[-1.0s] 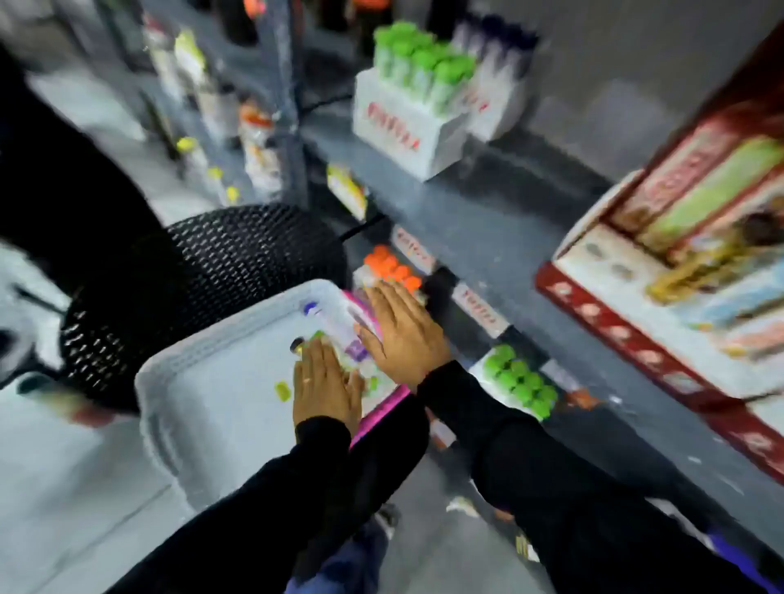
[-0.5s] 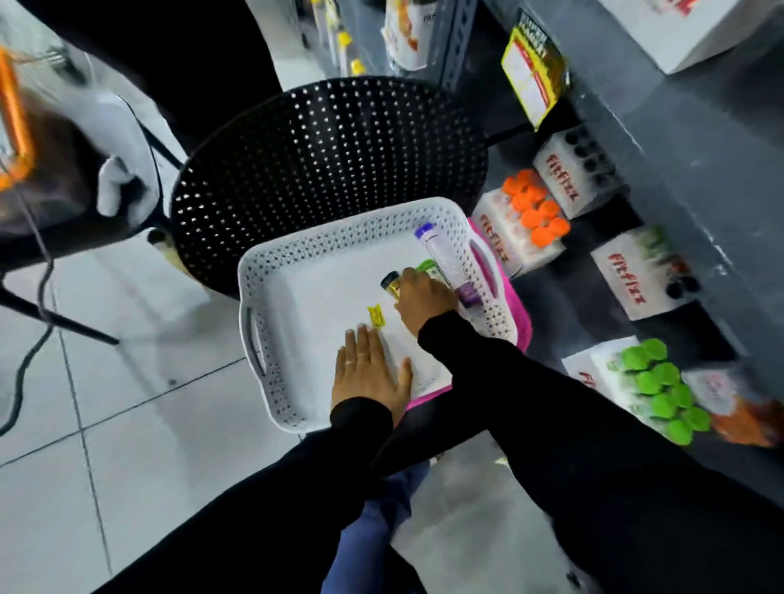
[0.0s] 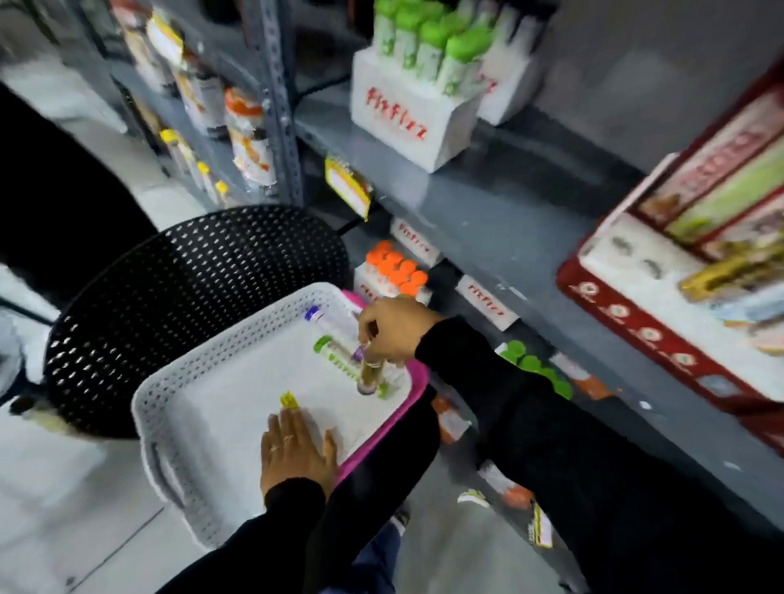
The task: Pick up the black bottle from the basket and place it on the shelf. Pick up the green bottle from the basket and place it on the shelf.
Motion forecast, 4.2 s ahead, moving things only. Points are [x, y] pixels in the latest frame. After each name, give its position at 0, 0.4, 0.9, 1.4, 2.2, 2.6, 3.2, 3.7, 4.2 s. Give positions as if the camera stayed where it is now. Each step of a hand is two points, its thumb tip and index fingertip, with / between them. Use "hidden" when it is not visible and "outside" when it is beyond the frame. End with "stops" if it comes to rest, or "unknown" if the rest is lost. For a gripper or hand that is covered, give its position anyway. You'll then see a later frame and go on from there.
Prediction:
black-capped gold tube bottle: [370, 370] [581, 299] [751, 242] outside outside outside outside stops
green-capped tube bottle: [347, 364] [347, 364] [347, 364] [347, 364] [347, 364] [347, 364] [347, 364] [318, 348] [367, 369]
left hand: [329, 424]/[290, 403] [495, 302]/[460, 279] [556, 294]/[503, 295] [553, 310]/[507, 288] [549, 303]/[527, 259] [550, 304]/[526, 262] [499, 324]/[477, 291] [335, 420]/[295, 404] [339, 424]/[303, 405]
right hand: [366, 352]/[376, 349] [583, 270]/[599, 258] outside outside outside outside [672, 232]/[642, 211] [326, 342]/[326, 333] [351, 355]/[367, 356]

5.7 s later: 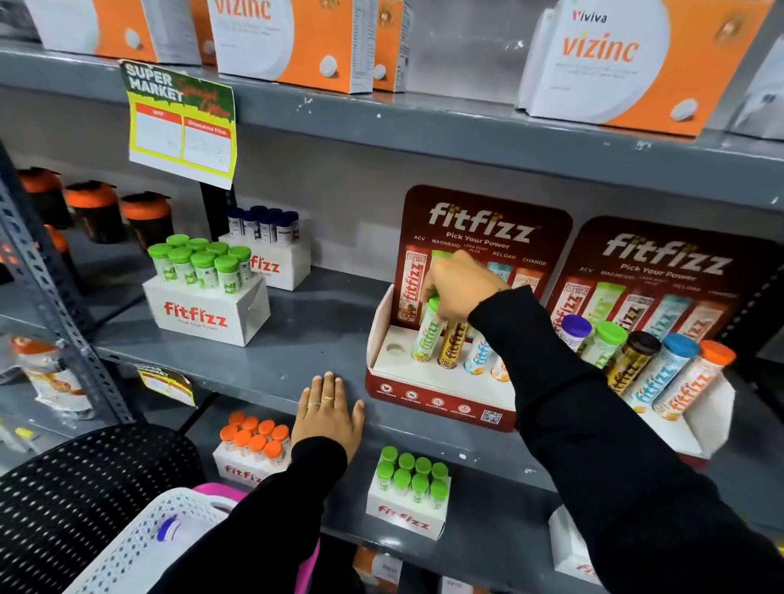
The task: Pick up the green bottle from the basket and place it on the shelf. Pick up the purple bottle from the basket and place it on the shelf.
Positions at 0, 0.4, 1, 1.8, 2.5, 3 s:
purple-capped tube bottle: [186, 530] [186, 530] [191, 534] [262, 483] [409, 305] [400, 323]
left hand: [359, 396]/[335, 370] [351, 404]/[324, 388] outside outside [362, 396]/[339, 371] [363, 393]/[340, 367]
right hand: [444, 307]/[425, 299] [408, 294]/[379, 272] [186, 527]/[189, 510] [251, 466]/[257, 459] [399, 265]/[415, 263] [390, 298]/[407, 286]

